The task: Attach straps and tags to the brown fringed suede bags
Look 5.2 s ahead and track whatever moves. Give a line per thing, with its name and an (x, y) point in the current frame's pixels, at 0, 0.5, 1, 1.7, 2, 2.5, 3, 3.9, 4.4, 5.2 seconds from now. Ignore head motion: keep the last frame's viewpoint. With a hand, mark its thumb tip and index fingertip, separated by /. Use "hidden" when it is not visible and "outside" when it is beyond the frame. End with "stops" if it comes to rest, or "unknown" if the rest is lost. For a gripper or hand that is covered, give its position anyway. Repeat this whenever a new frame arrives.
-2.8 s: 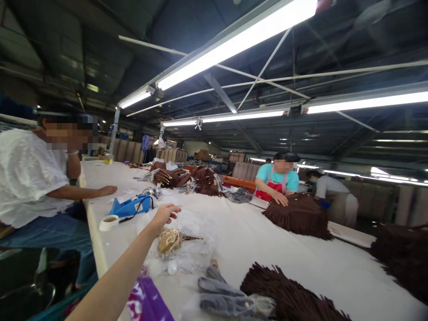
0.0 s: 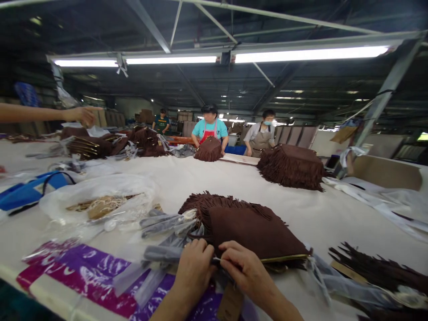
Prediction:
kraft paper tag with string: (231, 303) (234, 305) (233, 303) (230, 285) (235, 280) (235, 276) (222, 282) (244, 275) (238, 270) (229, 263)
left hand: (210, 260)/(212, 257) (201, 255)/(210, 254) (201, 253)/(205, 256) (202, 252)/(206, 257) (203, 250)/(207, 257) (206, 239)/(208, 246) (203, 239)/(205, 242) (203, 232)/(200, 238) (214, 240)/(211, 243) (203, 235)/(200, 240)
right hand: (224, 263)/(226, 275) (227, 266)/(226, 277) (228, 264)/(227, 275) (223, 249)/(225, 257) (221, 244)/(223, 251) (217, 243)/(221, 251) (214, 243)/(215, 246) (219, 237)/(215, 240) (216, 232)/(218, 243) (226, 235)/(222, 230)

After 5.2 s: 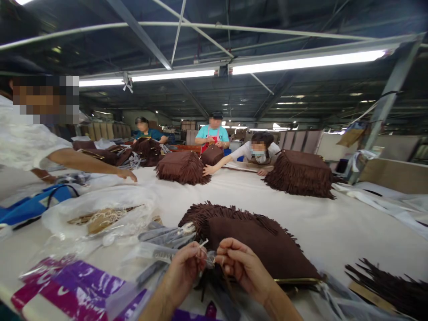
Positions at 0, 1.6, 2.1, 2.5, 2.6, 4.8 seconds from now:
brown fringed suede bag: (257, 243) (231, 224) stops
left hand: (201, 251)/(198, 257) (97, 225)/(106, 223) (131, 235)/(133, 235) (122, 248)/(134, 241) (120, 249)/(133, 242) (244, 307)/(250, 274)

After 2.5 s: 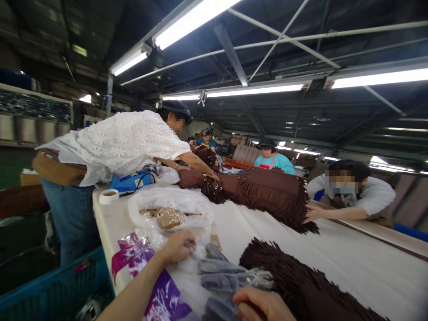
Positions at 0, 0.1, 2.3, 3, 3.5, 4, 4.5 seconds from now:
brown fringed suede bag: (304, 285) (304, 285) (304, 285) outside outside outside outside
left hand: (184, 252)/(194, 250) (183, 252)/(194, 250) outside outside outside outside outside/(327, 317)

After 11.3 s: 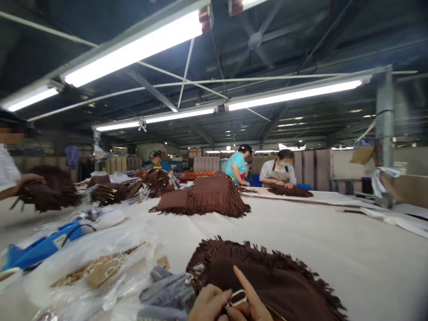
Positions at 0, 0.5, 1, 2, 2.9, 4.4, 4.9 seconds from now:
coiled plastic-wrapped strap: (231, 303) hidden hidden hidden outside outside outside

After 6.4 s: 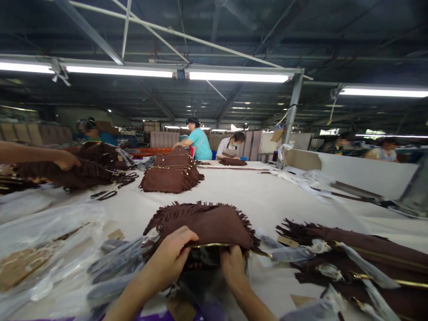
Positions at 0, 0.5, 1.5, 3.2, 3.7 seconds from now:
brown fringed suede bag: (204, 230) (198, 230) (200, 236) (237, 205) (315, 234)
kraft paper tag with string: (181, 308) hidden hidden (229, 248) hidden
coiled plastic-wrapped strap: (209, 259) (204, 255) (195, 247) hidden hidden
left hand: (188, 248)/(200, 249) (180, 261)/(196, 258) (181, 232)/(184, 230) unknown
right hand: (220, 240)/(213, 232) (208, 237)/(201, 229) (253, 243)/(255, 271) (257, 192)/(252, 192) unknown

